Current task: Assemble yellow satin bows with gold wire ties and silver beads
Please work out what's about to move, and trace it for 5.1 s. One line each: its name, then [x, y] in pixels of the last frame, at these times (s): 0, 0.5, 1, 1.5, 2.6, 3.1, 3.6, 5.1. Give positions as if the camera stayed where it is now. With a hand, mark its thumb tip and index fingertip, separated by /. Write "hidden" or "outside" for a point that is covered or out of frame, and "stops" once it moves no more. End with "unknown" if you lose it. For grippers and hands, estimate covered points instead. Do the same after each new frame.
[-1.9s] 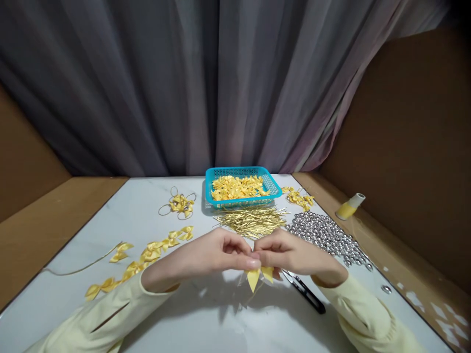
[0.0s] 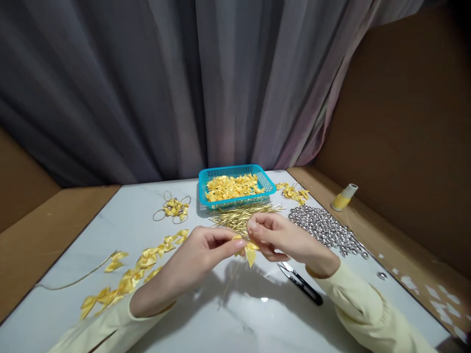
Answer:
yellow satin bow: [249, 248] [252, 250] [259, 275] [259, 275] [303, 273] hidden hidden hidden
needle with yellow thread: [237, 263] [243, 265] [260, 227] [269, 216] [307, 234] [309, 234] hidden [303, 236]
left hand: [247, 242]/[242, 261] [251, 243]/[250, 264] [260, 264]/[261, 283] [261, 265]/[263, 286] [301, 273]/[302, 285] [313, 268]/[315, 269] [314, 280]/[317, 270] [303, 277]/[313, 273]
right hand: [248, 223]/[258, 238] [246, 227]/[260, 242] [256, 204]/[276, 216] [268, 193]/[285, 202] [314, 238]/[308, 243] [314, 235]/[315, 244] [319, 233]/[305, 236] [313, 238]/[310, 238]

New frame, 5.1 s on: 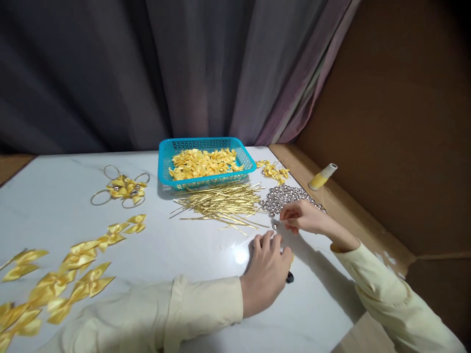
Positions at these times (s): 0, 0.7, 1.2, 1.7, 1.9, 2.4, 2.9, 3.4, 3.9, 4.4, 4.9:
yellow satin bow: hidden [294, 266] [287, 266] [243, 217] [235, 215] [210, 201] [197, 188] [161, 162] [155, 160] [185, 195] [204, 230]
silver bead: [274, 225] hidden hidden hidden hidden hidden hidden [187, 149] [162, 172] [189, 205] [201, 241]
needle with yellow thread: [278, 222] hidden hidden [341, 200] hidden hidden hidden hidden hidden hidden hidden
left hand: [275, 264]/[285, 259] [283, 265]/[290, 265] [272, 268]/[282, 271] [232, 219]/[244, 218] [224, 223]/[238, 221] [193, 196]/[213, 211] [176, 184]/[206, 212] [142, 165]/[177, 172] [128, 167]/[167, 162] [154, 195]/[193, 208] [186, 223]/[222, 244]
right hand: [288, 224]/[285, 224] [283, 236]/[280, 236] [278, 235]/[280, 238] [360, 203]/[356, 203] unknown

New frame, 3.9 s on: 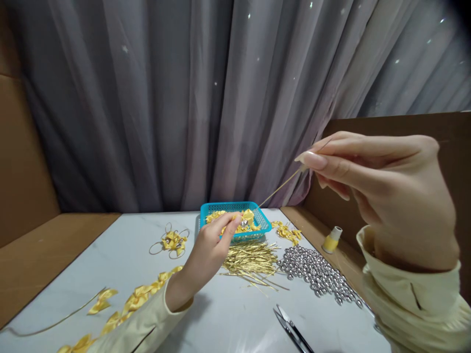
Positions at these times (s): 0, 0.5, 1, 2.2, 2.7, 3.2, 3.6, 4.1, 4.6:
yellow satin bow: [246, 219] [260, 233] [269, 245] [275, 261] [282, 267] [282, 271] [284, 274] [288, 276] [290, 278]
silver bead: [244, 224] [258, 238] [266, 253] [274, 266] [278, 270] [276, 275] [279, 278] [282, 280] [285, 280]
needle with yellow thread: [302, 168] [292, 162] [276, 168] [325, 225] [309, 221] [296, 254] [309, 242] [299, 262] [295, 269]
left hand: [241, 221]/[247, 219] [253, 231]/[260, 239] [265, 240]/[275, 254] [277, 260]/[276, 263] [279, 256]/[281, 270] [280, 262]/[282, 269] [282, 266]/[282, 275] [286, 265]/[286, 277] [286, 269]/[287, 280]
right hand: [310, 163]/[308, 166] [303, 150]/[298, 155] [283, 154]/[279, 159] [329, 222]/[327, 228] [318, 225]/[310, 221] [314, 254]/[302, 262] [323, 243]/[315, 250] [319, 259]/[310, 270] [319, 270]/[306, 279]

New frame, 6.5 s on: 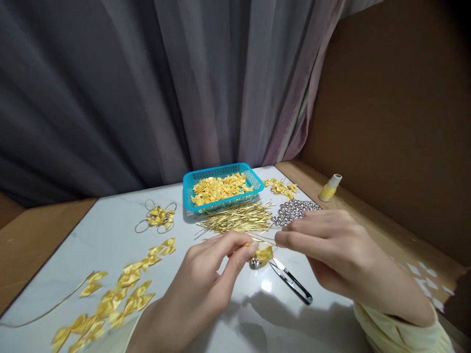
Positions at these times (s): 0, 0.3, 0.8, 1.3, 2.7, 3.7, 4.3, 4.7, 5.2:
yellow satin bow: [261, 254] [259, 252] [255, 246] [256, 242] [249, 243] [251, 246] [251, 256] [248, 252] [245, 243]
silver bead: [255, 263] [253, 261] [248, 254] [258, 254] [244, 253] [245, 256] [246, 268] [245, 268] [242, 258]
needle with yellow thread: [270, 241] [268, 241] [265, 236] [268, 236] hidden [259, 240] [260, 248] [261, 254] [251, 233]
left hand: [251, 251]/[256, 256] [251, 250]/[254, 256] [246, 240]/[249, 246] [252, 235]/[254, 241] [241, 235]/[240, 244] [248, 234]/[242, 250] [245, 241]/[238, 264] [251, 250]/[234, 262] [240, 230]/[238, 248]
right hand: [306, 242]/[287, 259] [303, 241]/[284, 256] [302, 239]/[274, 247] [299, 235]/[276, 246] [274, 239]/[266, 259] [286, 243]/[267, 254] [284, 251]/[263, 262] [288, 247]/[266, 262] [262, 230]/[260, 242]

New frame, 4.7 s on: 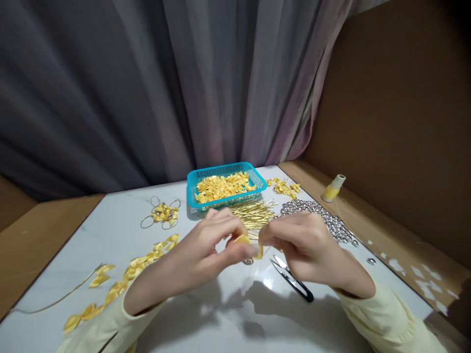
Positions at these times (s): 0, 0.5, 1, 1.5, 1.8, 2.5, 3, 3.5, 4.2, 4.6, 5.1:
yellow satin bow: [251, 246] [249, 237] [248, 236] [257, 250] [258, 256] [259, 252] [254, 237] [251, 225] [250, 222] [247, 220] [242, 214]
silver bead: [248, 261] [245, 251] [245, 251] [253, 267] [254, 272] [252, 266] [251, 251] [248, 240] [256, 245] [250, 246] [253, 254]
needle with yellow thread: [263, 248] [255, 227] [255, 224] hidden hidden hidden [252, 225] hidden hidden hidden [254, 232]
left hand: [254, 244]/[238, 255] [244, 224]/[241, 242] [243, 226]/[241, 245] [253, 240]/[253, 257] [254, 242]/[255, 261] [254, 240]/[256, 256] [247, 232]/[249, 244] [240, 231]/[244, 236] [238, 229]/[245, 234] [236, 226]/[243, 231] [227, 227]/[239, 228]
right hand: [290, 243]/[269, 255] [265, 225]/[263, 236] [258, 220]/[263, 236] [254, 225]/[266, 241] [253, 228]/[265, 244] [247, 238]/[259, 249] [255, 221]/[258, 230] [271, 213]/[263, 203] [261, 231]/[245, 213] [257, 241]/[242, 218] [249, 229]/[239, 228]

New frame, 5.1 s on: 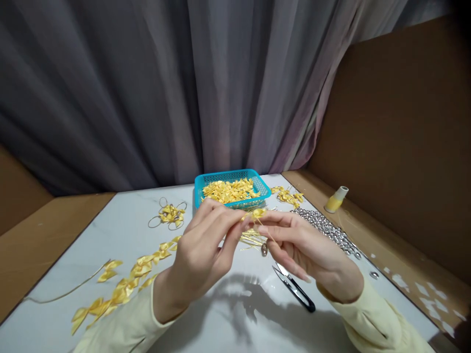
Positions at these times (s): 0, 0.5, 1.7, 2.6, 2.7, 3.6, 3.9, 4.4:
yellow satin bow: [255, 215] [261, 218] [263, 226] [262, 226] [263, 227] [254, 223] [254, 219] [252, 214]
silver bead: [264, 250] [267, 259] [260, 259] [252, 252] [257, 265] [253, 226] [253, 221] [251, 214]
needle with yellow thread: [265, 231] [267, 234] [259, 241] [253, 242] [258, 248] hidden hidden hidden
left hand: [241, 225]/[253, 226] [246, 228]/[257, 230] [251, 230]/[261, 236] [250, 230]/[259, 235] [252, 231]/[261, 236] [241, 229]/[251, 235] [242, 226]/[251, 230] [240, 221]/[245, 226]
right hand: [260, 228]/[251, 227] [252, 240]/[251, 238] [248, 250]/[253, 244] [252, 235]/[251, 248] [250, 236]/[249, 249] [230, 250]/[232, 258] [234, 248]/[235, 255] [258, 219]/[246, 207]

